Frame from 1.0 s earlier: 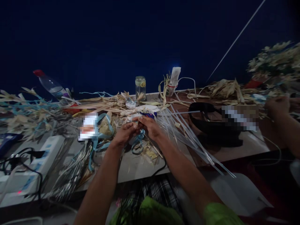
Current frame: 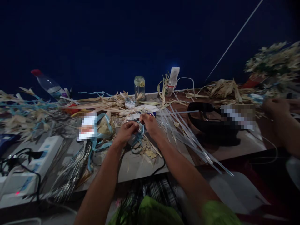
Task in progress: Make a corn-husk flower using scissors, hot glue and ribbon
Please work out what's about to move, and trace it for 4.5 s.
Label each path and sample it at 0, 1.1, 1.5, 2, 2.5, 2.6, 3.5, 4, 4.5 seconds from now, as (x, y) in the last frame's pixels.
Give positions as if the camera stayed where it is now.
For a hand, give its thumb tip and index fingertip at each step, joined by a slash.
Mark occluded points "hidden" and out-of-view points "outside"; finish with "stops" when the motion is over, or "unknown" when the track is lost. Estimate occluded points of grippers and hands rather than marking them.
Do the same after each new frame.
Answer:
left hand: (138, 124)/(137, 128) (138, 124)/(137, 126) (137, 124)/(138, 126) (138, 123)/(137, 126) (136, 123)/(136, 123) (135, 122)/(135, 122) stops
right hand: (142, 113)/(141, 122) (137, 119)/(139, 122) (137, 117)/(140, 123) (137, 120)/(137, 120) (139, 116)/(142, 121) (140, 115)/(143, 120) (137, 118)/(140, 122) (137, 118)/(141, 123) (134, 120)/(137, 123)

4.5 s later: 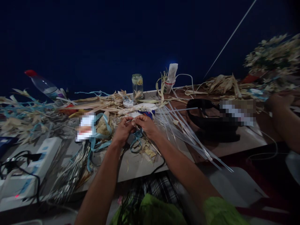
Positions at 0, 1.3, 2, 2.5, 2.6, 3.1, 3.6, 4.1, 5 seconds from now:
small husk-wrapped wire loop: (132, 122) (131, 121) (133, 121) (130, 122) (129, 120) (131, 120) (131, 121) (132, 121) (120, 121)
left hand: (136, 123)/(132, 119) (135, 122)/(131, 118) (136, 122)/(134, 123) (134, 120)/(132, 123) (132, 119)/(130, 123) (131, 119)/(129, 121) (134, 121)/(133, 123) (136, 122)/(135, 125) (126, 119)/(124, 117)
right hand: (132, 119)/(135, 122) (133, 122)/(136, 120) (136, 119)/(137, 117) (149, 110)/(147, 111) (146, 113)/(144, 111) (133, 121)/(132, 121) (134, 121)/(133, 122) (135, 119)/(135, 121) (140, 112)/(143, 118)

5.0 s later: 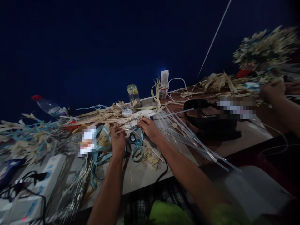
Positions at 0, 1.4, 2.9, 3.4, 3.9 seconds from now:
small husk-wrapped wire loop: (119, 131) (131, 129) (120, 128) (118, 130) (119, 131)
left hand: (124, 129)/(123, 127) (132, 129)/(132, 132) (122, 128)/(123, 127) (119, 129)/(122, 130) (116, 129)/(122, 133)
right hand: (137, 120)/(141, 126) (135, 124)/(134, 123) (151, 117)/(148, 114) (152, 107)/(150, 107) (155, 109)/(152, 107)

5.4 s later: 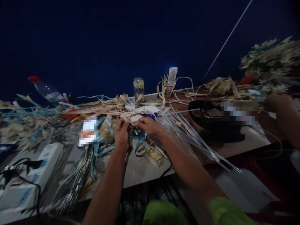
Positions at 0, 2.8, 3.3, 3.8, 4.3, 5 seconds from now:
small husk-wrapped wire loop: (128, 122) (134, 122) stops
narrow corn husk strip: (135, 125) (139, 120) stops
left hand: (130, 120)/(127, 122) (137, 123)/(137, 126) (138, 123)/(137, 127) unknown

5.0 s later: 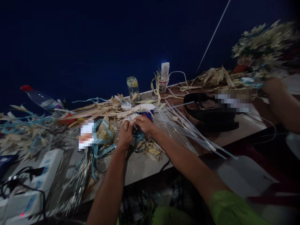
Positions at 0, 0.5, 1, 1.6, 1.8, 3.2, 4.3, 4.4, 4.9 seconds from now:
small husk-wrapped wire loop: (130, 123) (129, 126) (133, 121) (129, 122) (127, 122) (128, 122) (126, 123) stops
narrow corn husk strip: (135, 121) (148, 112) (142, 112) (136, 122) (135, 122) (136, 126) (136, 121) (136, 121) (141, 127)
right hand: (134, 120)/(136, 123) (152, 105)/(154, 108) (142, 109)/(143, 109) (136, 117)/(133, 115) (136, 118)/(132, 115) (133, 120)/(135, 123) (134, 116)/(138, 123) (130, 121)/(135, 125) (132, 123)/(129, 123)

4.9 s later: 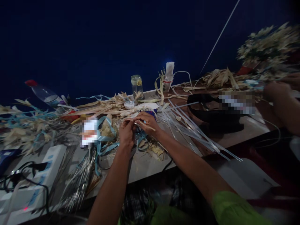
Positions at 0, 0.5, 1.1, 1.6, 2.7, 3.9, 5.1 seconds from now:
small husk-wrapped wire loop: (130, 121) (132, 120) (134, 120) (132, 120) (132, 121) (137, 121) (134, 121)
narrow corn husk strip: (145, 126) (144, 116) (144, 115) (142, 118) (139, 121) (144, 115) (142, 118)
left hand: (136, 119)/(132, 121) (138, 119)/(135, 120) (138, 120)/(135, 120) (136, 119)/(132, 120) (138, 120)/(134, 121) (142, 122)/(141, 123) (134, 118)/(135, 120)
right hand: (137, 121)/(134, 121) (139, 116)/(141, 119) (140, 113)/(148, 119) (135, 119)/(141, 122) (136, 120)/(138, 121) (140, 116)/(145, 121) (138, 117)/(144, 122)

